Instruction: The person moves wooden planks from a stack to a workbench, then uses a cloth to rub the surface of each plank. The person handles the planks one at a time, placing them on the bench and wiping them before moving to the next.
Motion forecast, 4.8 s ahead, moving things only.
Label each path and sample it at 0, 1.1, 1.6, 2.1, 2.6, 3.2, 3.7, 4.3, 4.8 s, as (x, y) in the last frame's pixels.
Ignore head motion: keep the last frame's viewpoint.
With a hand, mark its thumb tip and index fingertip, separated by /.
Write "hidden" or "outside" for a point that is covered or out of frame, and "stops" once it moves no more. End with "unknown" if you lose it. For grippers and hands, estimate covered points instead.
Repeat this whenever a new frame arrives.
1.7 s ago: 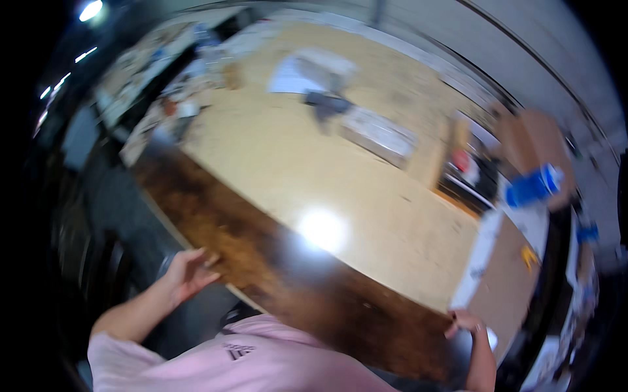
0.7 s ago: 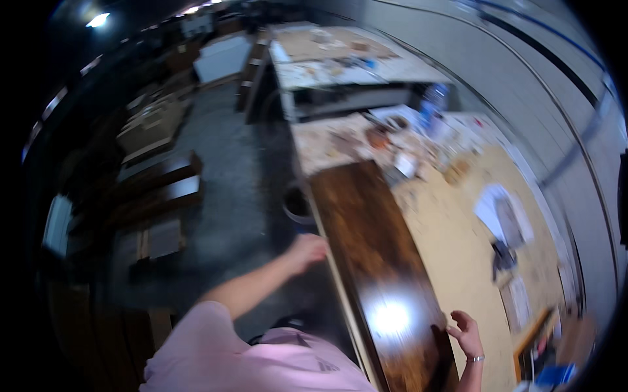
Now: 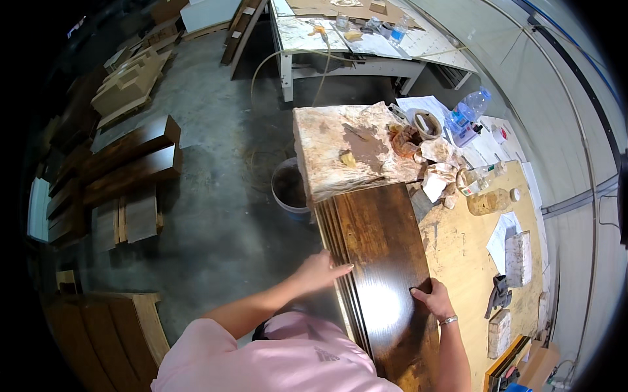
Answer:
bundle of dark brown wooden planks: (388, 314) (389, 313) (394, 303) (390, 300) (390, 300) (390, 300) (390, 300) hidden hidden
dark gray sanding block: (423, 204) (423, 204) (434, 204) (452, 210) (452, 210) (452, 210) hidden hidden hidden
left hand: (350, 268)/(329, 266) (369, 262)/(353, 259) (428, 215)/(424, 194) (420, 186)/(422, 182) (257, 280)/(258, 280) (215, 328)/(217, 330) (156, 284)/(159, 285) (149, 276)/(151, 279) (140, 218)/(143, 222)
right hand: (413, 291)/(422, 287) (405, 293)/(427, 285) (407, 288)/(423, 291) (407, 288)/(422, 291) (415, 279)/(425, 284) (425, 271)/(440, 271) (263, 273)/(264, 261) (221, 163)/(224, 162) (157, 160)/(158, 162)

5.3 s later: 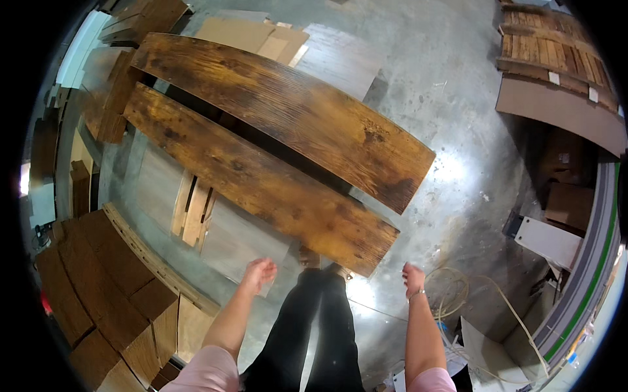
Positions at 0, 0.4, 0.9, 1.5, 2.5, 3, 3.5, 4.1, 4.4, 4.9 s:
bundle of dark brown wooden planks: (250, 181) (252, 187) (250, 191) (254, 205) (235, 184) (247, 242) (262, 351) outside outside outside
left hand: (268, 259)/(271, 261) (253, 205)/(262, 209) (254, 209)/(262, 214) (280, 239)/(292, 248) (198, 184)/(207, 186) (222, 245)/(242, 240) (219, 301)/(240, 297) outside/(327, 378) outside outside
right hand: (406, 264)/(403, 268) (395, 228)/(390, 230) (392, 239)/(392, 236) (408, 258)/(407, 257) (381, 256)/(387, 242) (448, 354)/(459, 332) outside outside outside outside

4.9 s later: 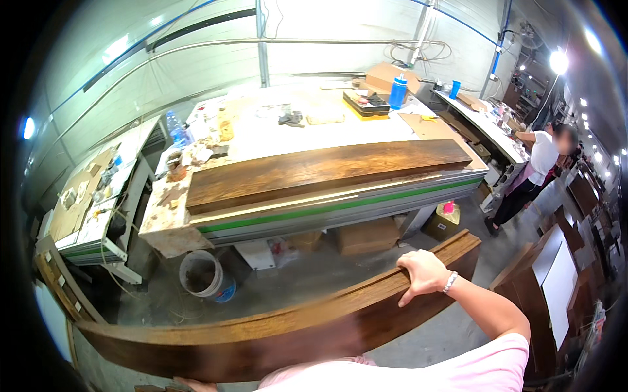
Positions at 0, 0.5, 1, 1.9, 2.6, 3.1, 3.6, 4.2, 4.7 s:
bundle of dark brown wooden planks: (294, 338) (320, 254) (318, 206) (348, 176) (347, 174) (343, 181) (340, 184) (319, 179) (272, 176)
left hand: (175, 371)/(183, 355) (198, 274)/(214, 262) (255, 230)/(265, 220) (301, 191)/(304, 195) (303, 183)/(315, 194) (304, 184)/(316, 197) (309, 181)/(315, 197) (286, 192)/(291, 208) (224, 192)/(220, 216)
right hand: (401, 304)/(402, 267) (453, 248)/(456, 222) (458, 185)/(456, 170) (443, 147)/(436, 149) (435, 145)/(434, 146) (437, 149)/(436, 150) (416, 95)/(411, 90) (347, 139)/(340, 142) (244, 159)/(250, 163)

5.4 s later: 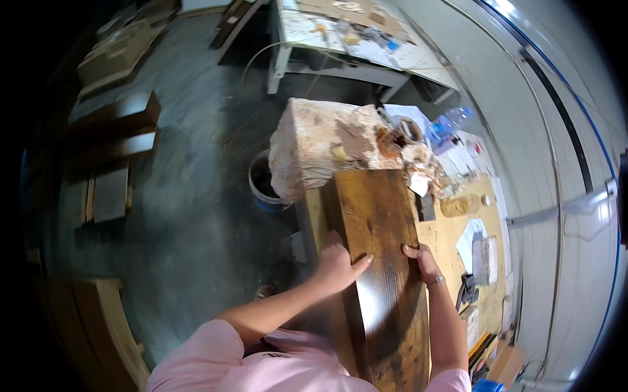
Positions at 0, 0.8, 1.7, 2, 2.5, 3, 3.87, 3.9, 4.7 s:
bundle of dark brown wooden planks: (385, 299) outside outside outside outside outside outside outside (349, 256)
left hand: (366, 259)/(348, 257) (410, 382)/(415, 381) outside outside outside outside outside outside outside
right hand: (404, 247)/(399, 241) outside outside outside outside outside outside outside outside

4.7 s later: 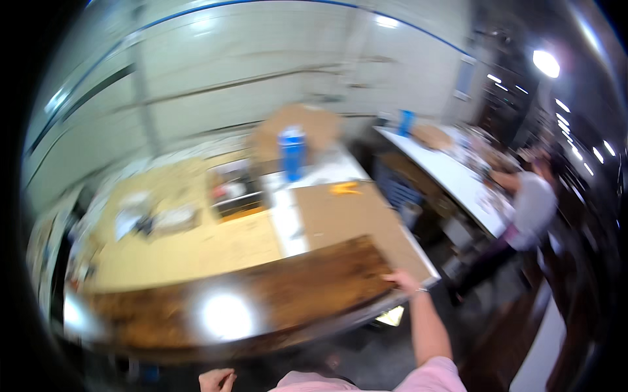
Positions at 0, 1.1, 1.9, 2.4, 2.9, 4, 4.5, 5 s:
left hand: (234, 377)/(232, 374) (138, 382)/(140, 381) (113, 373)/(120, 374) unknown
right hand: (384, 277)/(385, 277) (117, 279)/(123, 275) (102, 276)/(107, 276) (107, 379)/(105, 376) (113, 382)/(114, 381) unknown

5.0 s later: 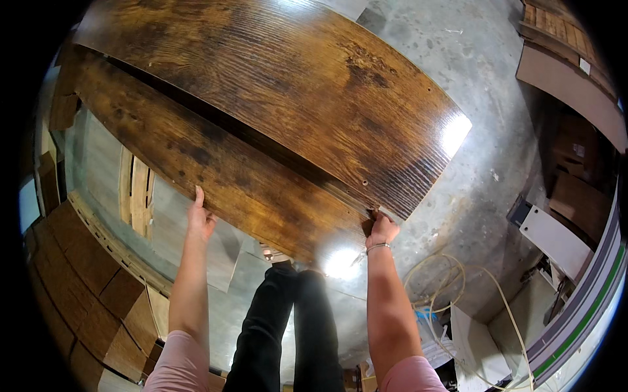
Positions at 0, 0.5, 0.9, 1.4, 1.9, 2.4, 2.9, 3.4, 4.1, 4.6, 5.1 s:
bundle of dark brown wooden planks: (216, 171) (218, 184) (219, 198) (210, 185) (205, 188) outside hidden hidden outside outside outside
left hand: (199, 186)/(207, 192) (222, 208)/(233, 209) (263, 242)/(274, 239) (138, 162)/(157, 162) (142, 174)/(162, 169) (184, 300)/(209, 283) unknown
right hand: (378, 209)/(379, 208) (390, 230)/(390, 224) (380, 254)/(390, 234) (367, 256)/(373, 224) (381, 274)/(392, 251) outside outside outside outside outside outside

